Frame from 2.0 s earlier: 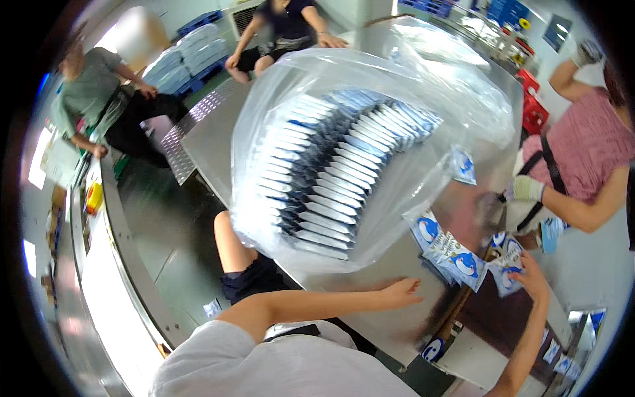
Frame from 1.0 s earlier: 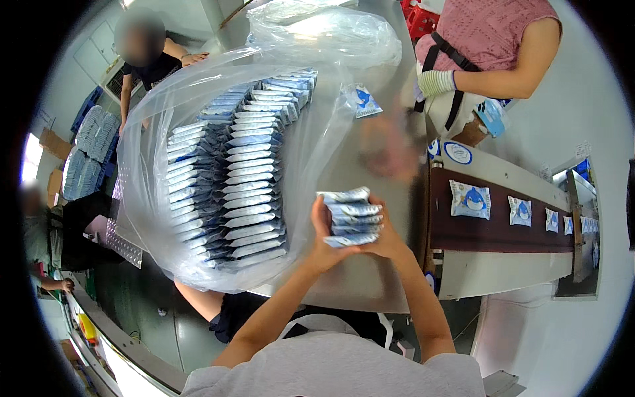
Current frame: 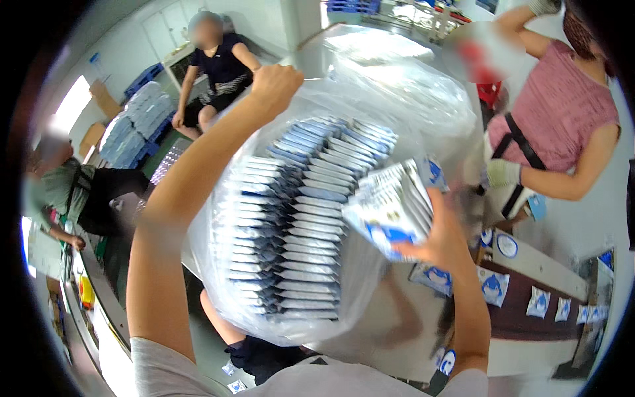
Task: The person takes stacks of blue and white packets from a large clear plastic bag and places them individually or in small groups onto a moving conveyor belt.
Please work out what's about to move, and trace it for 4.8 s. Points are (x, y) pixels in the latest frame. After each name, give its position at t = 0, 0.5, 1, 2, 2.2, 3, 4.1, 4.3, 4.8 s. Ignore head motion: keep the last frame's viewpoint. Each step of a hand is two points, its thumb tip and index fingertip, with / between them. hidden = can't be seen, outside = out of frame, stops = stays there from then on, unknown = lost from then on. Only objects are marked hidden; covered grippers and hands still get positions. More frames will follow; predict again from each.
stack of blue and white packets: (392, 208) (279, 146) hidden hidden hidden hidden hidden hidden hidden
stack of blue and white packets: hidden hidden (448, 276) (448, 276) (448, 276) (454, 274) (401, 322) (410, 309) (347, 128)
left hand: (279, 89)/(284, 85) (280, 92)/(280, 85) (306, 300)/(327, 260) (377, 333)/(381, 330) (382, 332)/(384, 331) (431, 292)/(419, 290) (373, 369)/(375, 348) (380, 273)/(394, 236) (299, 72)/(305, 70)
right hand: (395, 243)/(418, 191) (268, 161)/(280, 135) (334, 204)/(341, 189) (463, 302)/(463, 296) (546, 294)/(545, 280) (450, 282)/(447, 256) (404, 337)/(422, 305) (410, 325)/(432, 290) (358, 153)/(369, 116)

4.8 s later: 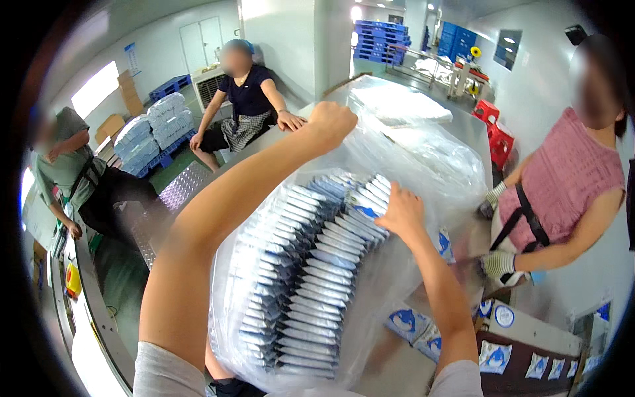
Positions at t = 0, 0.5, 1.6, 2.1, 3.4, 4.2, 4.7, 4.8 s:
large clear plastic bag: (313, 253) (312, 267) stops
stack of blue and white packets: (417, 331) (417, 331) (417, 331) (417, 331) (366, 312) (303, 342) (308, 355) (308, 355)
left hand: (334, 133)/(341, 131) (349, 157)/(366, 139) outside (395, 391)/(395, 380) (308, 382)/(311, 375) outside/(339, 396) outside outside
right hand: (378, 222)/(395, 185) (335, 194)/(340, 164) (536, 369)/(540, 355) (484, 342)/(487, 325) (350, 355)/(362, 325) (295, 358)/(293, 323) (518, 342)/(518, 325) (539, 351)/(539, 338)

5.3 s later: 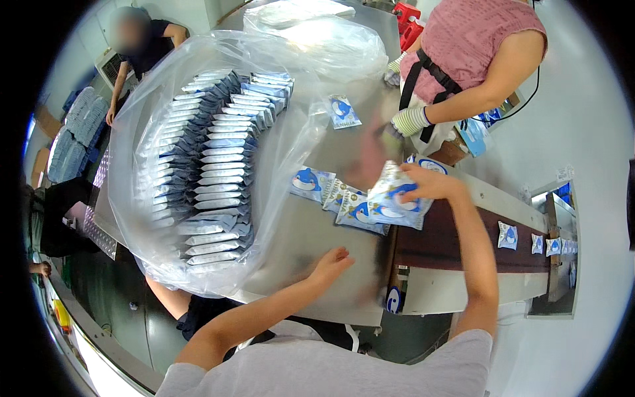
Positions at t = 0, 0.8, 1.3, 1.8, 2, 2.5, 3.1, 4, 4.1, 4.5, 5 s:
stack of blue and white packets: (349, 203) (306, 189) (322, 233) (322, 260) (334, 232) (210, 197) stops
stack of blue and white packets: hidden hidden hidden hidden hidden (365, 206) (365, 206) (365, 206) (365, 206) (357, 219) (303, 193)
left hand: (352, 259)/(348, 252) (293, 182)/(301, 184) (325, 268)/(308, 217) (310, 300)/(308, 280) (289, 302)/(290, 288) (262, 274)/(265, 270) (302, 276)/(307, 265) (311, 278)/(313, 264) (328, 272)/(328, 256) (361, 221)/(358, 219) (307, 210)/(299, 194)
right hand: (406, 202)/(407, 176) (301, 196)/(311, 185) (313, 275)/(350, 216) (330, 282)/(344, 239) (331, 262)/(355, 211) (205, 211)/(213, 167) (316, 262)/(320, 260) (459, 222)/(461, 206) (423, 208)/(424, 188) (367, 234)/(361, 212) (302, 222)/(327, 169)

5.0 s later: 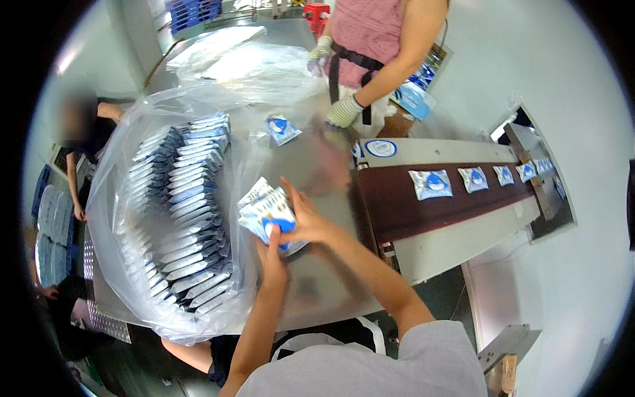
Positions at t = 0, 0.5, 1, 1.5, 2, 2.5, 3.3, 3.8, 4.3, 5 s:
stack of blue and white packets: (270, 214) (296, 252) (197, 167) (175, 213) (181, 215) stops
stack of blue and white packets: hidden hidden hidden (316, 211) (316, 211) (316, 211) (316, 211) (294, 216) (295, 259) (262, 169)
left hand: (279, 228)/(268, 217) (292, 296)/(278, 275) (285, 302)/(278, 289) (285, 302)/(280, 295) (294, 292)/(290, 276) (294, 285)/(291, 265) (341, 249)/(334, 236) (303, 213)/(295, 216) (323, 276)/(278, 234) (282, 293)/(287, 282)
right hand: (280, 241)/(284, 185) (310, 270)/(309, 226) (221, 190)/(217, 132) (182, 225)/(178, 183) (315, 261)/(318, 258) (331, 239)/(333, 238) (360, 193)/(352, 173) (310, 219)/(302, 201) (310, 271)/(305, 240) (292, 193)/(304, 133)

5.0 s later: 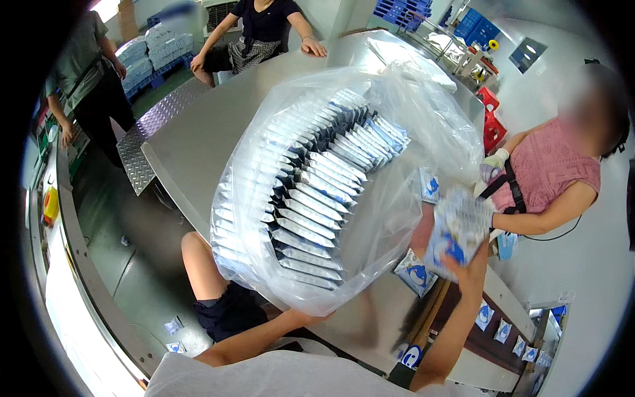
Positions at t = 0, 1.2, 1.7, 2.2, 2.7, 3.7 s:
stack of blue and white packets: (456, 233) (354, 153) stops
stack of blue and white packets: (417, 273) (417, 273) (417, 273) (417, 273) (401, 269) (380, 310)
left hand: (318, 296)/(331, 292) (355, 306)/(369, 294) (354, 304)/(370, 292) (377, 315)/(381, 293) (405, 275)/(393, 265) (363, 329)/(380, 282)
right hand: (438, 256)/(471, 223) (363, 303)/(365, 302) (491, 304)/(493, 292) (478, 295)/(482, 278) (403, 284)/(405, 268) (365, 324)/(393, 289)

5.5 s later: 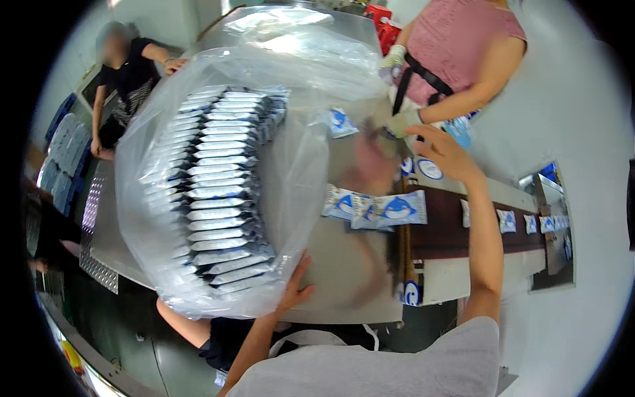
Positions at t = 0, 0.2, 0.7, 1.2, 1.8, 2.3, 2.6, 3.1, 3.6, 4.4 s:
large clear plastic bag: (220, 184) (220, 184) (220, 184) (220, 184) (220, 184) (220, 184) (220, 184) (220, 184) (228, 141) (214, 161)
stack of blue and white packets: (369, 208) (369, 208) (369, 208) (363, 211) (327, 200) (345, 264) (337, 265) (370, 146) (255, 64) (237, 82)
left hand: (312, 288)/(308, 260) (311, 287)/(308, 258) (312, 283)/(310, 258) (363, 225)/(351, 221) (315, 193)/(312, 195) (344, 291)/(314, 237) (313, 340)/(312, 321) (257, 65)/(277, 38) (265, 24)/(265, 23) (214, 265)/(222, 251)
right hand: (416, 146)/(410, 132) (500, 173)/(497, 168) (479, 225)/(476, 207) (376, 224)/(375, 197) (315, 198)/(331, 167) (336, 292)/(348, 237) (343, 288)/(353, 245) (360, 190)/(374, 149) (267, 84)/(272, 49) (304, 107)/(306, 93)

